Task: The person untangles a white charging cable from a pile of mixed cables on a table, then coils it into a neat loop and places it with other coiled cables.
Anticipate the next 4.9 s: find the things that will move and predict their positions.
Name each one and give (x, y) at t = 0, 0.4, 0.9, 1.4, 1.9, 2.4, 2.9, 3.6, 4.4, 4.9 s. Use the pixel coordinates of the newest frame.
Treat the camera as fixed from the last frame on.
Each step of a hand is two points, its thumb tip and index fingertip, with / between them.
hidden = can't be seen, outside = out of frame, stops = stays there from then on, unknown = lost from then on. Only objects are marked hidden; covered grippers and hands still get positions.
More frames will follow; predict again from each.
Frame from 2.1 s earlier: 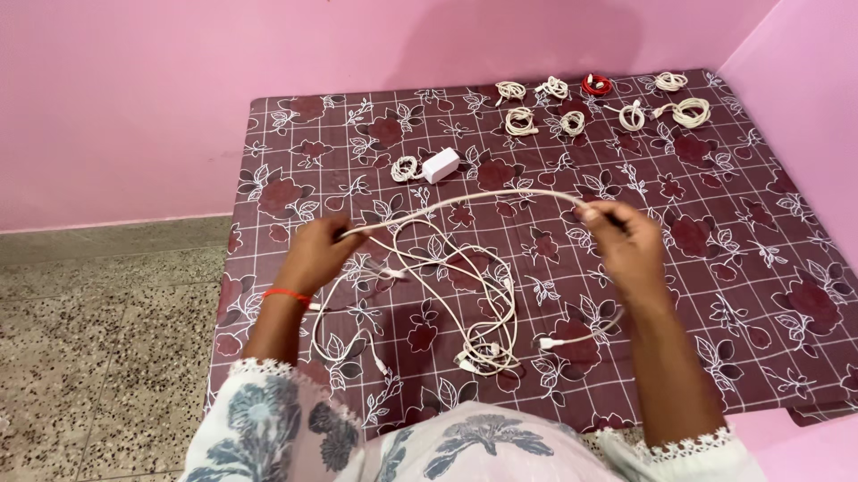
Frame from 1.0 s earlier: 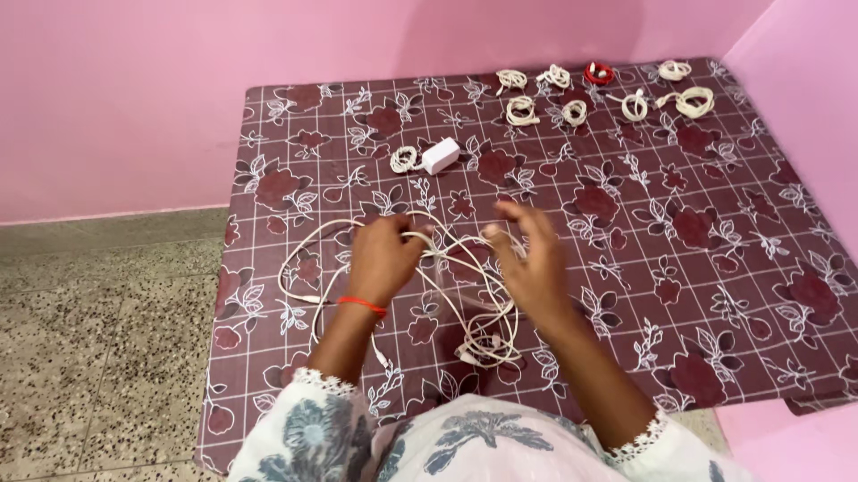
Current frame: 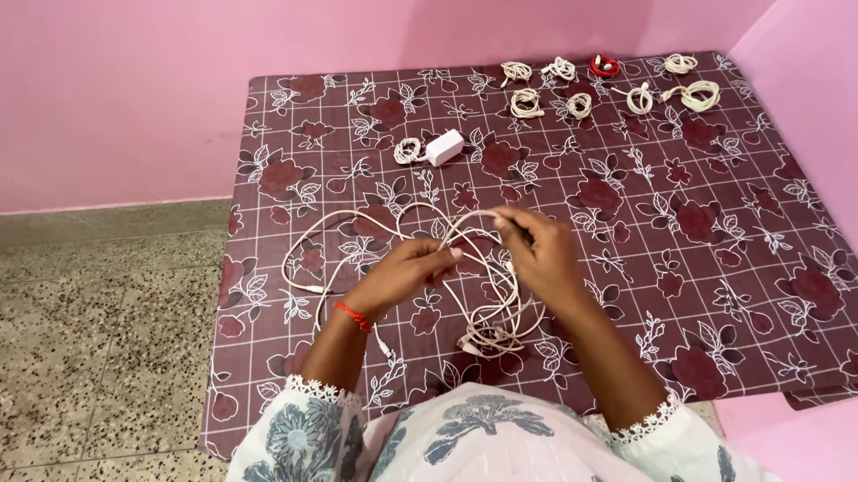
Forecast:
white charging cable: (493, 217) (477, 241) (481, 244) (472, 244) (451, 255) (446, 261) (459, 252) (466, 264) (420, 279) (434, 291)
left hand: (456, 249)/(445, 276) (446, 216)/(467, 261) (457, 217)/(483, 251) (438, 189)/(475, 199) (413, 186)/(427, 179) (442, 218)/(430, 233) (448, 224)/(447, 281) (459, 237)/(481, 290) (408, 250)/(429, 226) (421, 276)/(420, 308)
right hand: (498, 221)/(488, 218) (475, 239)/(466, 223) (492, 239)/(477, 220) (467, 252)/(460, 257) (451, 274)/(445, 261) (448, 274)/(448, 271) (458, 259)/(466, 245) (473, 247)/(466, 236) (430, 297)/(425, 306) (430, 303)/(431, 285)

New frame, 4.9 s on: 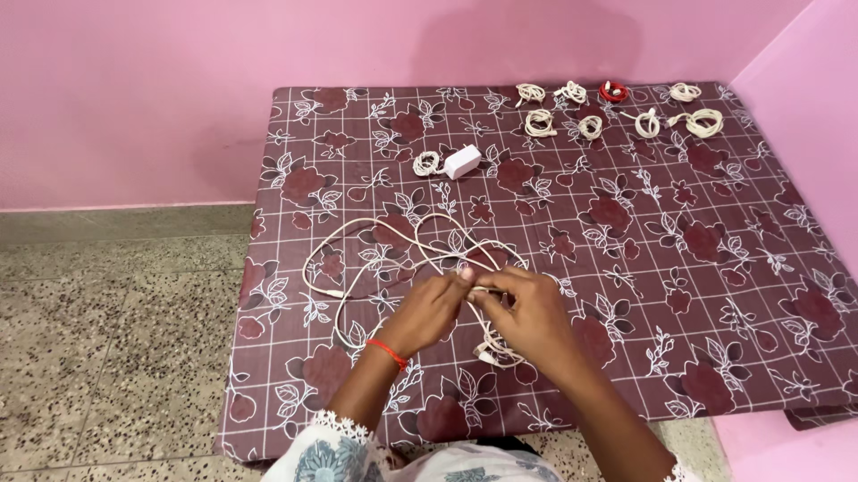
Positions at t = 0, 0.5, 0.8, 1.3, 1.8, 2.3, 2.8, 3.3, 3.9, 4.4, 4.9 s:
white charging cable: (476, 287) (477, 281) (484, 284) (502, 290) (634, 272) (755, 266) (783, 276) (791, 263) (806, 253) (777, 248) (765, 265)
left hand: (465, 271)/(458, 304) (469, 261)/(493, 307) (473, 267)/(487, 289) (508, 256)/(535, 254) (649, 241)/(644, 220) (767, 246)/(740, 278) (781, 260)/(757, 287) (782, 246)/(773, 281) (802, 229)/(813, 276) (762, 223)/(783, 261) (772, 236)/(791, 277)
right hand: (475, 296)/(474, 281) (486, 273)/(479, 263) (495, 286)/(478, 269) (522, 299)/(510, 306) (645, 303)/(633, 307) (761, 284)/(754, 276) (801, 293)/(794, 282) (792, 265)/(795, 256) (795, 255)/(790, 250) (789, 238)/(787, 233) (767, 254)/(763, 256)

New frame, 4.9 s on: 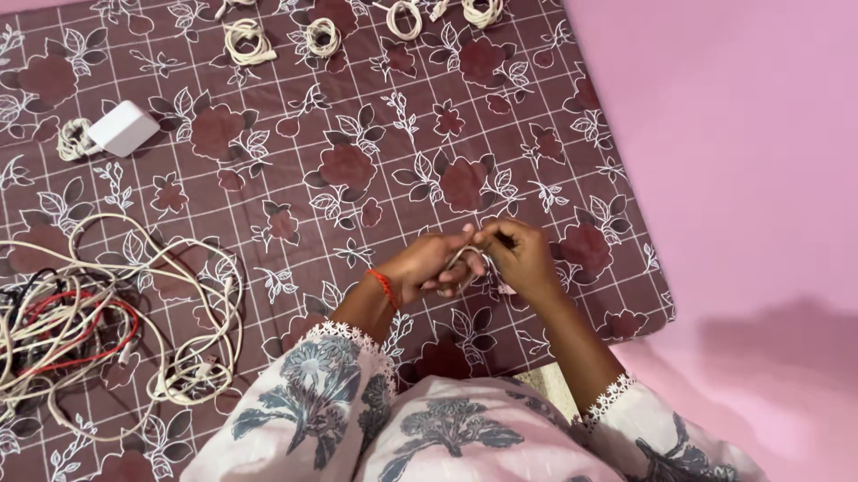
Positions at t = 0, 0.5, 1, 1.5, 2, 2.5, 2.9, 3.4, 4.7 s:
white charging cable: (466, 256) (470, 232) (455, 247) (398, 271) (238, 296) (56, 274) (20, 294) (41, 279) (50, 314)
left hand: (469, 222)/(479, 277) (467, 200)/(481, 243) (451, 218)/(471, 265) (390, 255)/(397, 289) (206, 273)/(227, 313) (3, 257)/(33, 305) outside outside outside/(16, 361)
right hand: (478, 236)/(479, 237) (483, 222)/(476, 243) (467, 231)/(457, 242) (400, 250)/(396, 263) (252, 273)/(261, 290) (87, 263)/(101, 265) (54, 271)/(54, 268) (227, 264)/(243, 269) (70, 318)/(86, 314)

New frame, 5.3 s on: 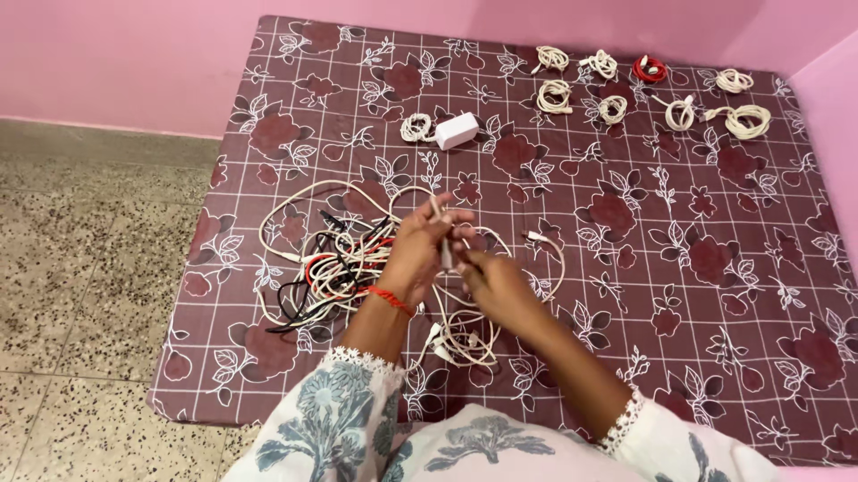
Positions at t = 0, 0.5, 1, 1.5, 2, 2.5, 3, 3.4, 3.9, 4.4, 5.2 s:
white charging cable: (459, 254) (466, 283) (463, 270) (470, 260) (485, 269) (532, 276) (476, 331) (453, 386) (510, 176) (514, 289) (470, 282)
left hand: (444, 218)/(449, 199) (450, 286)/(461, 291) (462, 251)/(476, 279) (418, 234)/(443, 240) (355, 245)/(368, 259) (273, 241)/(288, 254) (198, 269)/(231, 273) (211, 298)/(244, 298) (276, 225)/(303, 231) (422, 286)/(429, 303) (432, 237)/(452, 234)
right hand: (463, 268)/(455, 262) (457, 295)/(462, 279) (479, 265)/(473, 255) (474, 264)/(474, 255) (547, 279)/(549, 273) (646, 269)/(650, 270) (650, 259)/(644, 259) (523, 361)/(519, 351) (636, 221)/(641, 216) (439, 307)/(449, 266) (450, 286)/(442, 286)

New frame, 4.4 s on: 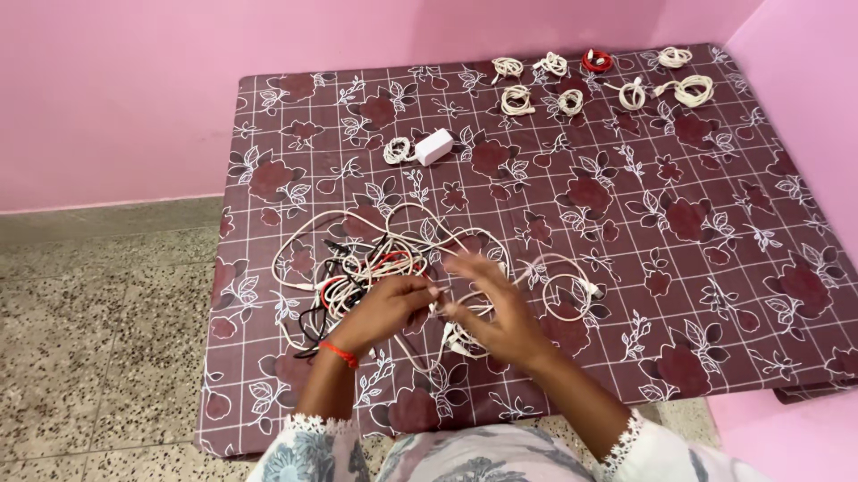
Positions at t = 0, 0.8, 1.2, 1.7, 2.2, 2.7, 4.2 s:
white charging cable: (516, 278) (475, 280) (454, 297) (465, 265) (470, 277) (445, 287) (463, 286)
left hand: (432, 292)/(441, 307) (434, 245)/(451, 239) (433, 270)/(445, 240) (449, 252)/(457, 282) (455, 262)/(475, 282) (431, 249)/(441, 257) (464, 261)/(457, 299)
right hand: (451, 307)/(453, 269) (457, 287)/(450, 289) (458, 308)/(453, 304) (467, 270)/(465, 259) (475, 272)/(469, 280) (456, 306)/(451, 307) (462, 291)/(468, 277)

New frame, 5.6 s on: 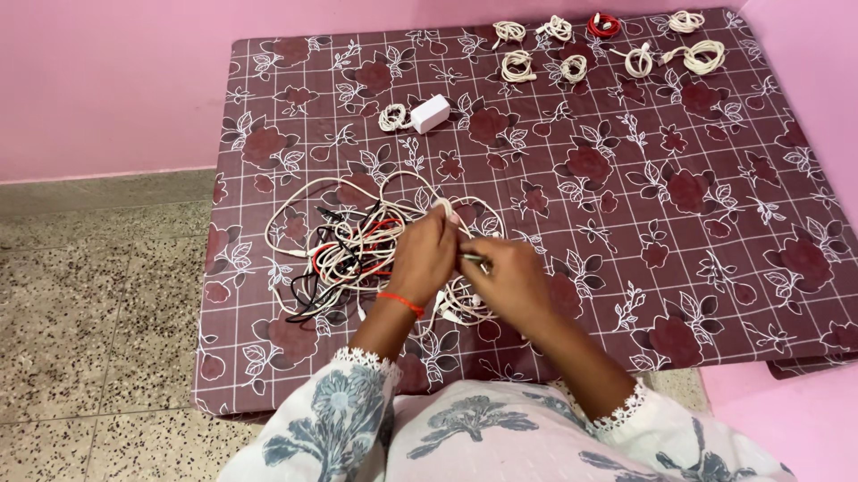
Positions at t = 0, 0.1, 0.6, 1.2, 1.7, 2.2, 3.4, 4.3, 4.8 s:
white charging cable: (456, 238) (469, 246) (456, 257) (455, 274) (460, 269) (460, 270) (454, 271) (464, 286) (454, 284)
left hand: (454, 211)/(451, 230) (461, 222)/(462, 243) (460, 234)/(462, 260) (439, 248)/(438, 254) (433, 252)/(445, 250) (453, 269)/(456, 239) (436, 254)/(446, 232) (451, 295)/(441, 279) (441, 297)/(422, 288)
right hand: (460, 262)/(457, 251) (468, 251)/(470, 237) (471, 242)/(462, 229) (459, 257)/(462, 249) (467, 249)/(469, 239) (464, 248)/(460, 238) (456, 277)/(451, 271) (471, 274)/(461, 275) (455, 271)/(452, 272)

